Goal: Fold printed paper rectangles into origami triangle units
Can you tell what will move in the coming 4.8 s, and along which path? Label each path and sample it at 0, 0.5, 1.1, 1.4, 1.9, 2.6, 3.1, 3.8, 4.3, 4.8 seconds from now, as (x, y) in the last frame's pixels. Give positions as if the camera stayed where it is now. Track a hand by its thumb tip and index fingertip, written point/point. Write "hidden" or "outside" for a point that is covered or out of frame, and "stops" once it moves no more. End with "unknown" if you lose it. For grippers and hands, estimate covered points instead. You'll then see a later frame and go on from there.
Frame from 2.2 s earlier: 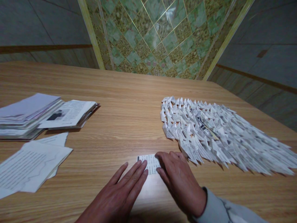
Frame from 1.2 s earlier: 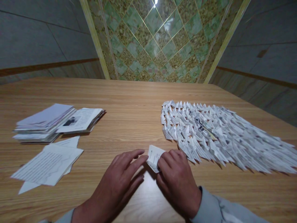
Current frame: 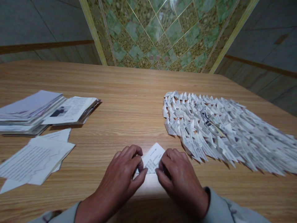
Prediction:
left hand: (142, 168)/(141, 172) (143, 166)/(148, 165) (148, 167)/(149, 169) (150, 171)/(151, 172) (147, 174)/(153, 168) (145, 179)/(156, 177) (145, 180)/(155, 179) (143, 180)/(157, 176) (146, 184)/(156, 177) (146, 188)/(159, 177)
right hand: (160, 169)/(161, 171) (160, 170)/(160, 169) (155, 169)/(158, 169) (153, 170)/(159, 176) (159, 166)/(160, 175) (160, 174)/(162, 175) (160, 164)/(163, 164) (161, 163)/(163, 164) (167, 156)/(164, 158) (166, 178)/(161, 178)

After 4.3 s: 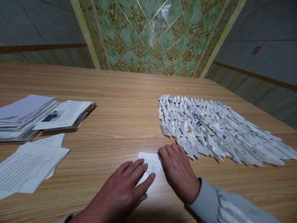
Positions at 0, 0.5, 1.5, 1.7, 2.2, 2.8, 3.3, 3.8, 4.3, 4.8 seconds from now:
small folded printed paper: (152, 164) (153, 164) (154, 168) (153, 167) (153, 170) (150, 171) (153, 172) (153, 172) (157, 173) (153, 172)
left hand: (144, 184)/(154, 176) (144, 188)/(156, 176) (146, 219)/(160, 185) (147, 214)/(161, 183) (153, 214)/(160, 185) (159, 217)/(158, 185) (156, 220)/(158, 186) (157, 221)/(158, 186) (150, 187)/(155, 179) (146, 168)/(148, 159)
right hand: (163, 156)/(160, 158) (162, 175)/(158, 177) (163, 167)/(161, 165) (164, 167)/(161, 165) (162, 166)/(158, 164) (154, 174)/(159, 181) (157, 178)/(154, 174) (161, 178)/(156, 173) (169, 174)/(166, 178) (161, 166)/(161, 163)

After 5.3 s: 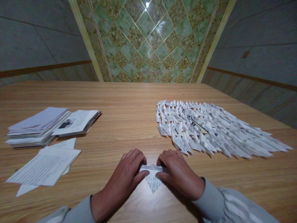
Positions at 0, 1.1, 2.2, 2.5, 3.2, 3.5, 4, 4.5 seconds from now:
small folded printed paper: (153, 176) (150, 161) (150, 160) (150, 160) (151, 159) (148, 159) (148, 157) (147, 161)
left hand: (148, 170)/(145, 169) (144, 169)/(143, 170) (142, 162)/(139, 165) (141, 163)/(139, 166) (142, 162)/(147, 161) (145, 167)/(143, 167) (145, 159)/(142, 165) (147, 162)/(146, 163)
right hand: (158, 175)/(159, 168) (152, 168)/(156, 168) (160, 161)/(163, 164) (156, 162)/(159, 164) (156, 160)/(158, 159) (152, 161)/(153, 164) (149, 160)/(153, 161) (145, 161)/(151, 162)

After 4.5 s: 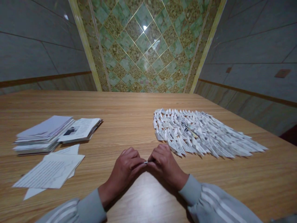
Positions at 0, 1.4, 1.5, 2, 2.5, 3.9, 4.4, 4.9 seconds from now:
small folded printed paper: (146, 162) (149, 161) (148, 167) (146, 160) (149, 170) (150, 160) (148, 159) (146, 163)
left hand: (147, 164)/(146, 165) (146, 160)/(145, 165) (148, 164)/(148, 169) (138, 153)/(138, 160) (139, 158)/(138, 166) (151, 160)/(149, 154) (149, 160)/(149, 152) (142, 162)/(145, 162)
right hand: (145, 162)/(150, 163) (150, 163)/(152, 161) (148, 165)/(151, 166) (154, 156)/(158, 163) (151, 162)/(150, 162) (153, 158)/(151, 150) (153, 162)/(148, 159) (154, 159)/(150, 155)

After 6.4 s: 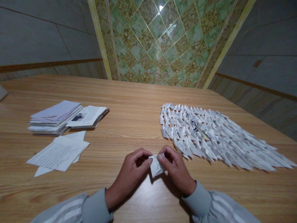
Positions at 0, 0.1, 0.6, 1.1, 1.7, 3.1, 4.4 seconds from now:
small folded printed paper: (157, 166) (157, 167) (159, 161) (156, 157) (159, 151) (161, 172) (160, 161)
left hand: (153, 159)/(154, 161) (153, 159)/(153, 164) (155, 157)/(153, 158) (157, 161)/(151, 160) (156, 159)/(153, 158) (149, 168)/(155, 169) (156, 162)/(155, 169)
right hand: (158, 155)/(160, 161) (157, 156)/(160, 162) (161, 152)/(163, 157) (159, 154)/(160, 149) (156, 157)/(159, 144) (156, 162)/(158, 165) (158, 156)/(160, 162)

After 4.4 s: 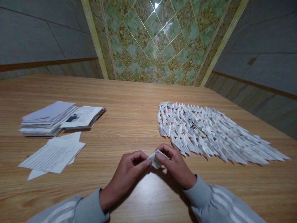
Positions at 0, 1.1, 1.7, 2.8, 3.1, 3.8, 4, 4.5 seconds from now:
small folded printed paper: (157, 159) (158, 164) (151, 171) (154, 159) (149, 159) (155, 163) stops
left hand: (153, 161)/(152, 167) (155, 161)/(149, 167) (151, 157)/(151, 162) (151, 162)/(149, 172) (143, 154)/(149, 154) (152, 164)/(151, 166) (152, 164)/(151, 164) (153, 162)/(151, 163)
right hand: (155, 154)/(157, 160) (159, 147)/(160, 157) (151, 159)/(155, 165) (156, 153)/(158, 157) (150, 161)/(152, 163) (157, 170)/(158, 171) (159, 168)/(160, 171) (162, 161)/(162, 163)

